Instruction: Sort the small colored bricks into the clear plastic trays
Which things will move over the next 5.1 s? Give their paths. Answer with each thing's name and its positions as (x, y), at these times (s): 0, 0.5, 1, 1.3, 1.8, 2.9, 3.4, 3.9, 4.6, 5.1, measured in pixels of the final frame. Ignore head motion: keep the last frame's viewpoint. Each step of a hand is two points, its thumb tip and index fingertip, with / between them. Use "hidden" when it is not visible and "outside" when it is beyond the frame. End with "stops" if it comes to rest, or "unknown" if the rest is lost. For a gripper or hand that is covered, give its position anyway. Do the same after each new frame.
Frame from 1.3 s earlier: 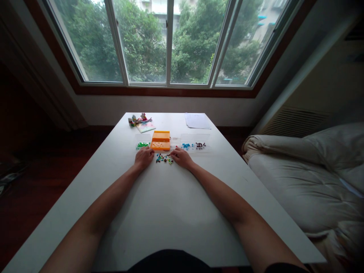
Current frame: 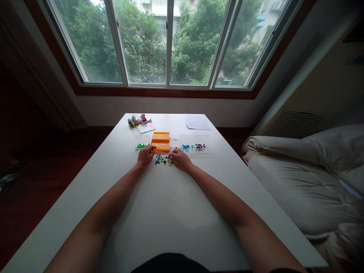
small red brick: hidden hidden hidden (171, 157) (173, 156) (180, 148) hidden hidden hidden hidden
left hand: (154, 150)/(156, 148) (157, 153)/(159, 153) (157, 153)/(159, 153) (157, 153)/(159, 153) (157, 153)/(159, 153) (160, 154)/(162, 155) (164, 158)/(167, 156) (163, 157)/(165, 157) (163, 158)/(167, 159) (163, 158)/(166, 159)
right hand: (171, 159)/(168, 158) (170, 160)/(168, 160) (171, 160)/(170, 159) (173, 159)/(172, 160) (176, 157)/(173, 157) (182, 149)/(179, 148) (173, 159)/(171, 160) (173, 155)/(171, 155) (174, 150)/(171, 150) (174, 153)/(171, 152)

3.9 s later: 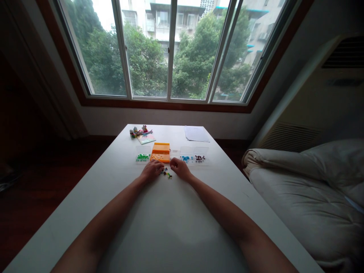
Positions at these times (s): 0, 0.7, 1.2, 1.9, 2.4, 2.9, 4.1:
left hand: (163, 168)/(165, 168) (163, 170)/(167, 170) (163, 170)/(166, 171) (157, 163)/(162, 159) (152, 157)/(154, 152) (153, 157)/(155, 152) (165, 170)/(169, 168)

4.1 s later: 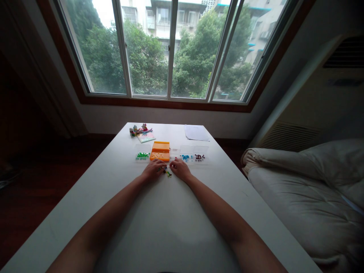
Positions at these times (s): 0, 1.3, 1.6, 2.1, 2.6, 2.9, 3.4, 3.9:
left hand: (165, 169)/(168, 167) (166, 172)/(171, 171) (166, 172)/(171, 171) (166, 171)/(170, 169) (160, 164)/(165, 161) (156, 161)/(161, 155) (156, 163)/(160, 155) (158, 164)/(163, 161)

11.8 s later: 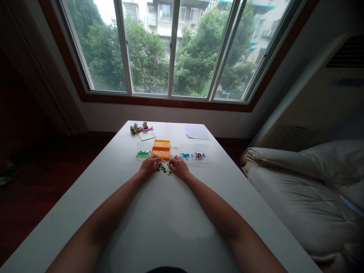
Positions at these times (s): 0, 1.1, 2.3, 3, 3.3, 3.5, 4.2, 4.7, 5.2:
small blue brick: (169, 165) (191, 152) hidden hidden hidden hidden hidden hidden hidden
small dark brown brick: hidden hidden (173, 165) (195, 151) (201, 152) hidden hidden hidden hidden
left hand: (160, 162)/(162, 161) (160, 163)/(162, 163) (160, 163)/(163, 163) (162, 166)/(165, 165) (165, 169)/(169, 168) (166, 170)/(170, 169) stops
right hand: (170, 166)/(170, 165) (193, 154)/(191, 153) (174, 167)/(173, 166) (196, 151)/(195, 152) (202, 152)/(202, 151) (197, 152)/(196, 152) (190, 153)/(189, 154) stops

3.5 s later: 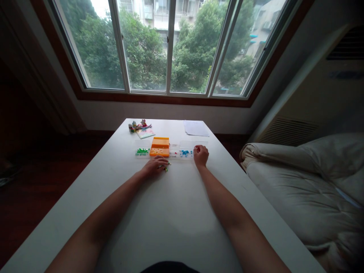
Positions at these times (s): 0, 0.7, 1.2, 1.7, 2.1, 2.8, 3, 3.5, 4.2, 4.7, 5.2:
small green brick: hidden hidden hidden hidden hidden hidden hidden (165, 161) (157, 153) (143, 150) hidden
left hand: (166, 167)/(170, 166) (165, 167)/(172, 166) (163, 167)/(171, 166) (165, 167)/(172, 165) (163, 164)/(168, 162) (164, 165)/(168, 162) (163, 165)/(169, 162) (162, 165)/(169, 162) (156, 157)/(160, 152) (143, 151)/(145, 148) unknown
right hand: (197, 148)/(196, 148) (190, 150)/(188, 150) stops

